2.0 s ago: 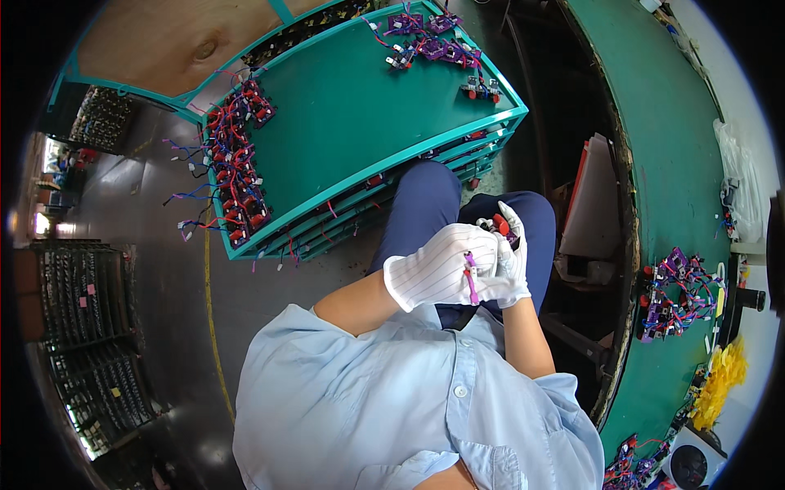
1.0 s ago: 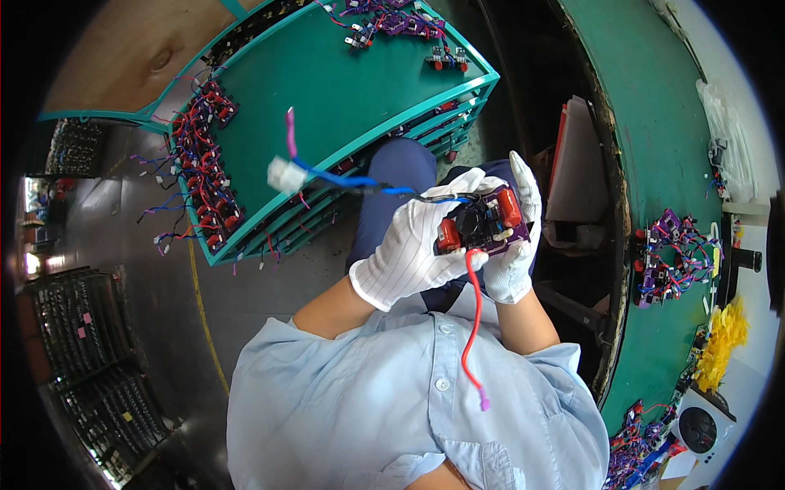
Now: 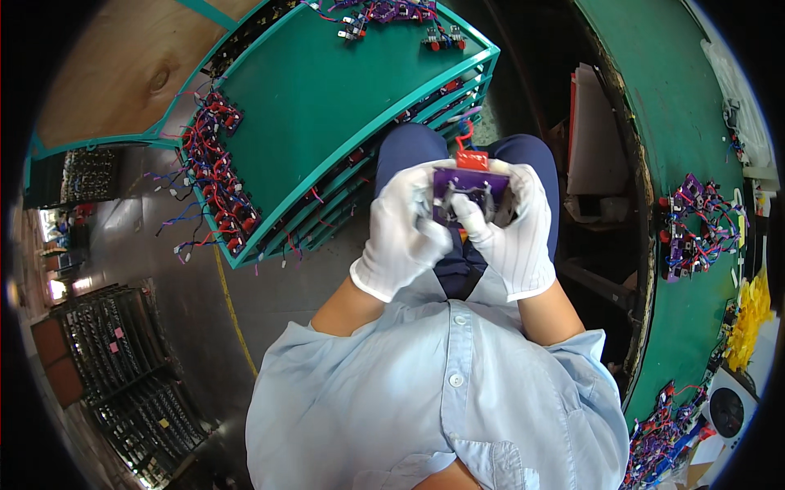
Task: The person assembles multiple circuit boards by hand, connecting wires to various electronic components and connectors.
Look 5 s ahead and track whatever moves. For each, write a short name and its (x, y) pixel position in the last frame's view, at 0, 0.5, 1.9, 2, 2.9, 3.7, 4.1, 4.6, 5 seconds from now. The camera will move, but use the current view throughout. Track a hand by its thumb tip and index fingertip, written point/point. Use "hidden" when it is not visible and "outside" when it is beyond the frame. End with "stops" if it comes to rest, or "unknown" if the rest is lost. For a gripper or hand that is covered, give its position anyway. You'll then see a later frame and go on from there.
purple circuit board with wires: (471, 196) (466, 205) (467, 174) (468, 174) (450, 167) (330, 135) (246, 136) (237, 136) (233, 144)
flat metal strip tool: hidden hidden (492, 256) (496, 251) (484, 233) hidden hidden hidden hidden
left hand: (433, 183)/(440, 173) (429, 177)/(434, 188) (448, 188)/(450, 167) (443, 189)/(445, 168) (390, 186)/(418, 159) (359, 151)/(359, 127) (265, 126)/(245, 140) (254, 132)/(234, 148) (301, 94)/(278, 94)
right hand: (458, 200)/(487, 169) (499, 179)/(485, 168) (505, 185)/(488, 159) (510, 186)/(485, 163) (544, 174)/(471, 160) (405, 171)/(407, 119) (447, 153)/(440, 129) (430, 152)/(422, 134) (434, 156)/(427, 142)

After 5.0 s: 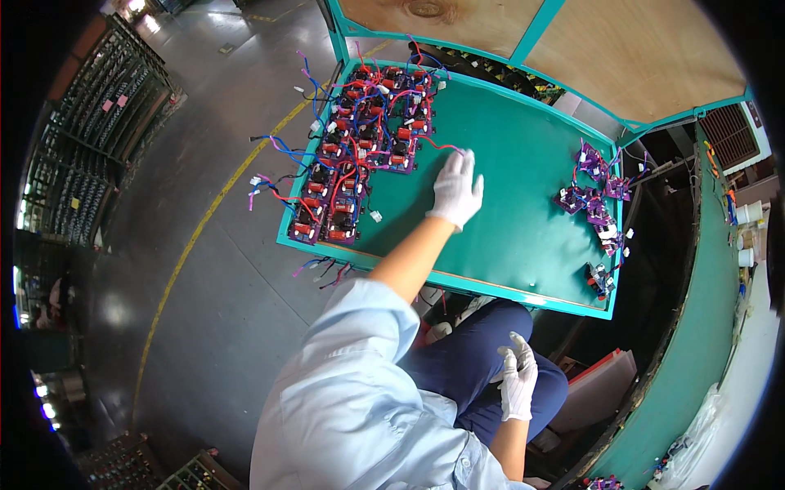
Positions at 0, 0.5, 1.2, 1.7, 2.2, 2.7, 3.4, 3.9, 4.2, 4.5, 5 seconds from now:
purple circuit board with wires: (599, 281) (599, 281) (572, 295) (549, 404) (530, 469) (517, 443) (522, 431) (526, 426) (520, 419) (516, 423) (511, 389)
flat metal strip tool: hidden hidden hidden (548, 450) outside (533, 480) (507, 465) (504, 456) (495, 451) (495, 473) hidden
left hand: (476, 178)/(461, 153) (465, 152)/(440, 132) (493, 308)/(502, 295) (532, 392)/(554, 328) (518, 432)/(550, 380) (518, 399)/(531, 395) (500, 411)/(524, 349) (513, 418)/(525, 355) (501, 400)/(509, 413) (511, 400)/(535, 382) (508, 376)/(517, 352)
right hand: (508, 351)/(513, 335) (513, 361)/(519, 346) (580, 279)/(580, 265) (582, 408)/(578, 357) (586, 485)/(574, 429) (570, 457)/(573, 419) (566, 441)/(572, 395) (566, 426)/(567, 388) (558, 418)/(557, 381) (566, 443)/(560, 401) (516, 396)/(530, 384)

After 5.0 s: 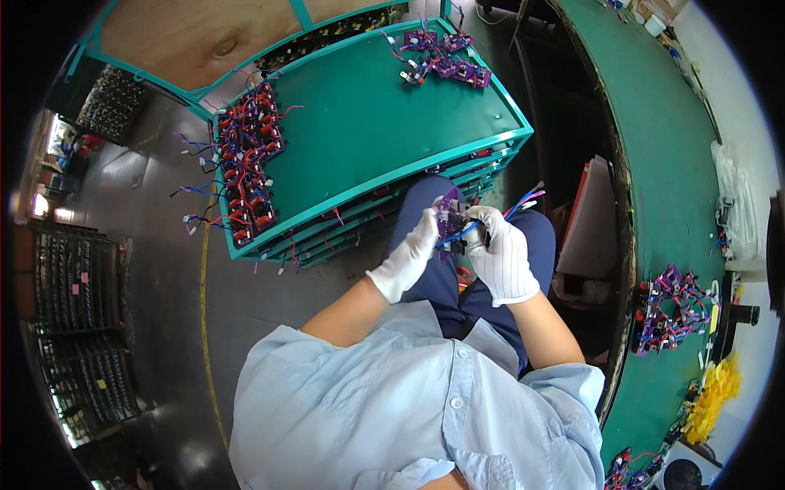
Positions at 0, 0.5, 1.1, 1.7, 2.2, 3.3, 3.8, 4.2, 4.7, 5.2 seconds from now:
purple circuit board with wires: (449, 223) (436, 222) (481, 271) (485, 267) (496, 261) (493, 245) (488, 260) (490, 256) (488, 253) (497, 228)
left hand: (441, 216)/(447, 200) (398, 185)/(453, 204) (474, 247)/(491, 262) (420, 195)/(442, 208) (430, 166)/(454, 194) (461, 230)/(469, 205) (452, 223)/(475, 216) (429, 208)/(466, 194) (466, 238)/(471, 194) (489, 246)/(477, 179)
right hand: (467, 230)/(467, 210) (508, 231)/(496, 209) (481, 230)/(467, 200) (483, 269)/(478, 229) (511, 250)/(498, 224) (477, 260)/(505, 222) (520, 242)/(508, 228) (543, 230)/(506, 214) (540, 230)/(509, 210) (493, 267)/(525, 199)

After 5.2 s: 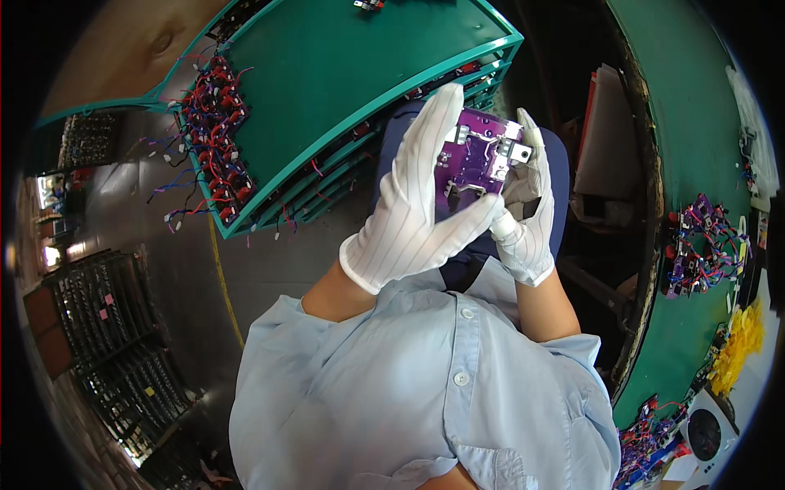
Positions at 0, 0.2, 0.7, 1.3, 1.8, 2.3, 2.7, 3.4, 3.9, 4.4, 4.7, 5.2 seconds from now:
purple circuit board with wires: (475, 159) (476, 160) (507, 165) (488, 159) (451, 144) (293, 110) (250, 137) stops
purple circuit board with wires: (369, 4) (369, 4) (369, 4) (369, 4) (369, 4) (369, 4) (369, 4) (369, 4) (391, 14) (460, 136) (478, 191) (521, 230)
flat metal strip tool: (490, 239) (492, 236) (497, 230) (493, 224) (459, 217) (464, 220) (465, 240) (460, 244) (503, 189) (462, 230) (470, 274) hidden
left hand: (475, 181)/(442, 97) (458, 188)/(428, 94) (446, 164)/(453, 106) unknown
right hand: (481, 209)/(518, 115) (478, 206)/(521, 109) (554, 173)/(525, 125) (555, 182)/(518, 122) (503, 163)/(489, 102) (442, 152)/(430, 152) (446, 180)/(433, 189) (444, 197)/(434, 200) (491, 179)/(478, 179) (510, 143)/(435, 152) (510, 185)/(447, 185) (524, 217)/(474, 161)

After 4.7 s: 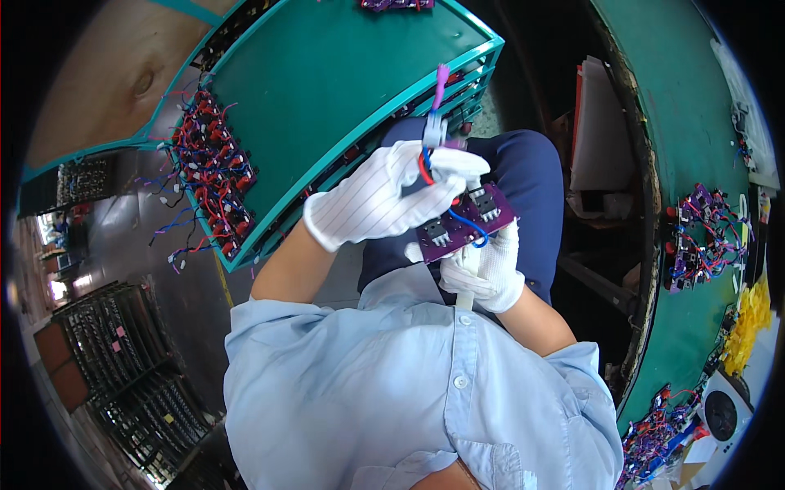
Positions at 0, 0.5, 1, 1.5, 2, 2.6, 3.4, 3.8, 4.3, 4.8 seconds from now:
purple circuit board with wires: (465, 222) (512, 263) (524, 254) (535, 264) (447, 251) (475, 253) (492, 262) (489, 252) (462, 203) (497, 253)
flat metal strip tool: (466, 294) hidden hidden hidden (481, 267) hidden hidden hidden hidden hidden
left hand: (451, 193)/(462, 175) (461, 249)/(479, 237) (461, 189)/(454, 202) (482, 268)/(503, 259) (439, 195)/(444, 190) (442, 205)/(419, 201) (490, 181)/(507, 234) (512, 201)/(516, 210) (435, 156)/(456, 157) (490, 195)/(463, 211)
right hand: (500, 202)/(438, 210) (511, 245)/(462, 183) (493, 283)/(539, 179) (545, 188)/(474, 188) (482, 248)/(473, 218) (490, 235)/(486, 237) (533, 187)/(529, 196) (502, 176)/(502, 168) (460, 236)/(478, 134) (513, 227)/(492, 196)

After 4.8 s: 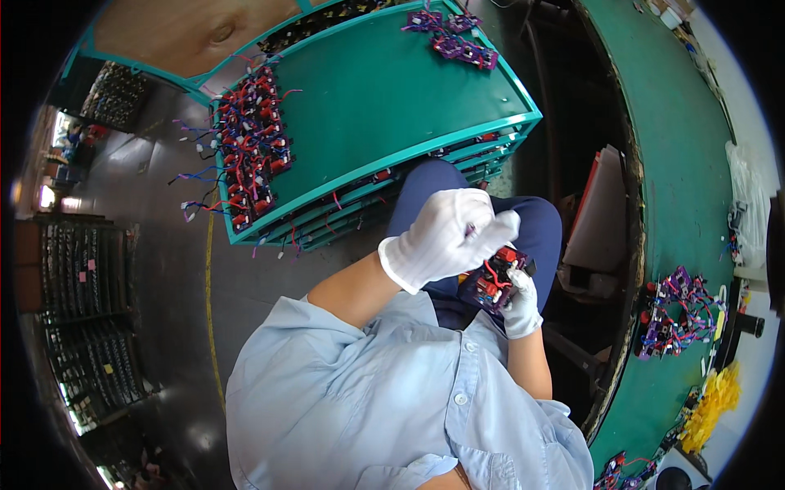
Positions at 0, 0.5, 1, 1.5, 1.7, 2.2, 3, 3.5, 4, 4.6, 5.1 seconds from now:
purple circuit board with wires: (498, 279) (488, 284) (485, 293) (489, 284) (495, 285) (505, 243) (495, 272) (489, 279) (489, 257) (506, 241) (506, 244)
flat metal strip tool: hidden hidden hidden hidden hidden hidden (540, 304) (559, 268) (530, 291) (561, 275) (549, 282)
left hand: (503, 230)/(479, 238) (521, 300)/(531, 188) (487, 357)/(515, 183) (448, 174)/(460, 117) (339, 235)/(405, 102) (486, 246)/(492, 234) (472, 231)/(476, 244) (469, 250)/(481, 235) (466, 224)/(462, 228) (469, 256)/(484, 235) (455, 234)/(483, 223)
right hand: (509, 272)/(495, 244) (494, 263)/(480, 248) (488, 272)/(475, 236) (491, 274)/(465, 248) (524, 282)/(483, 236) (492, 258)/(518, 210) (510, 269)/(535, 228) (532, 261)/(529, 222) (501, 289)/(511, 238) (529, 268)/(528, 235) (570, 281)/(527, 242)

